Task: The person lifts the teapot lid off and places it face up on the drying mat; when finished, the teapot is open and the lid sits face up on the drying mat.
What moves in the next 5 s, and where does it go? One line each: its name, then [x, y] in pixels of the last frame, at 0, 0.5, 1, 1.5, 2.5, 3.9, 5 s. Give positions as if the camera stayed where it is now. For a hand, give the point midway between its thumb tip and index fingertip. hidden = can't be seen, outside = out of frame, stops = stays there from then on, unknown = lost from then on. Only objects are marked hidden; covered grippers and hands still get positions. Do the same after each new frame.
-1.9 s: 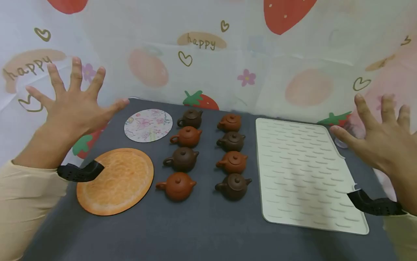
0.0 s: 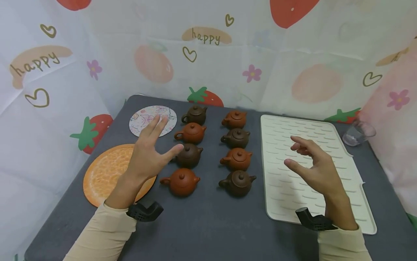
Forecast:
dark brown teapot lid: [240, 178] [240, 178] [240, 178] [240, 178] [240, 178] [244, 172] [268, 162]
left hand: [176, 132] [195, 147] [213, 162] [227, 172] [228, 178] stops
right hand: [280, 150] [266, 157] [255, 161] [246, 166] [236, 174] [244, 166] [264, 160]

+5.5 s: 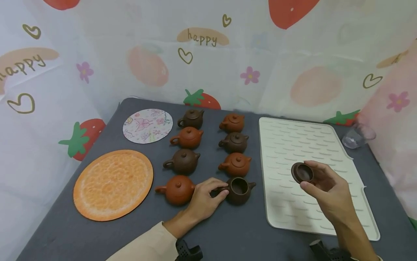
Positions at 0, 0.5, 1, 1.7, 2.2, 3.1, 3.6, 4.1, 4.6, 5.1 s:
dark brown teapot lid: [302, 173] [330, 186] [342, 198] [344, 211] [341, 215] stops
left hand: [225, 184] [225, 184] [225, 184] [226, 184] [226, 184] [226, 183] [223, 178] [189, 166] [164, 164] [165, 172]
right hand: [294, 171] [319, 181] [329, 191] [328, 201] [327, 206] [331, 203] [330, 187] [306, 175] [273, 168] [244, 165]

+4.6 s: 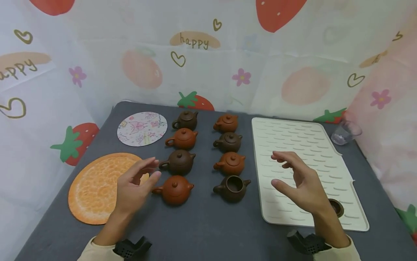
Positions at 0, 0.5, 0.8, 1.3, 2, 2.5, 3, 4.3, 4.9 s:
larger red clay teapot lid: [175, 185] [175, 185] [175, 185] [175, 185] [174, 184] [174, 184] [173, 180] [213, 166] [245, 172]
left hand: [160, 164] [160, 173] [161, 175] [161, 179] [164, 183] stops
right hand: [265, 165] [238, 162] [216, 164] [188, 169] [172, 179] [171, 180] [178, 174] [210, 161] [239, 168]

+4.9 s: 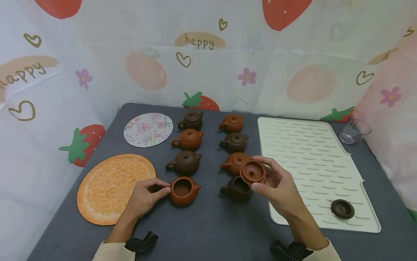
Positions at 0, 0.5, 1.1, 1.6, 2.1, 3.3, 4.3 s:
larger red clay teapot lid: [253, 173] [281, 179] [299, 187] [303, 192] [303, 199] stops
left hand: [172, 184] [171, 184] [171, 184] [171, 184] [171, 184] [171, 184] [170, 173]
right hand: [247, 169] [271, 174] [289, 182] [292, 186] [291, 191] [290, 192] [299, 180]

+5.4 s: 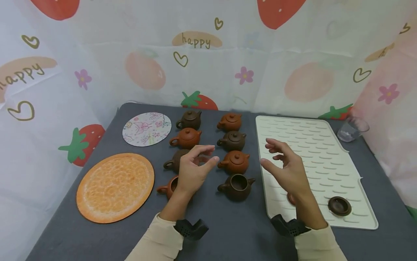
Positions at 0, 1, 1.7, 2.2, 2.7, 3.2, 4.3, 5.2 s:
smaller red clay teapot lid: [237, 158] [237, 158] [236, 158] [236, 156] [237, 153] [245, 149] [277, 145] [325, 163]
left hand: [213, 151] [224, 152] [224, 156] stops
right hand: [258, 150] [236, 150] [231, 155] [234, 152] [236, 150] [243, 142] [269, 143] [312, 161]

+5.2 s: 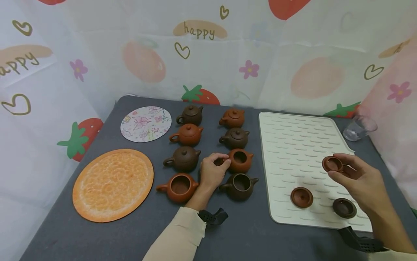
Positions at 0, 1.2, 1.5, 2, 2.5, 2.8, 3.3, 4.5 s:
smaller red clay teapot lid: [332, 165] [338, 183] [333, 186] [331, 187] [332, 188] [333, 188] [333, 183] [329, 181]
right hand: [319, 162] [322, 179] [318, 181] [318, 181] [319, 179] [318, 181] [315, 178] [319, 170]

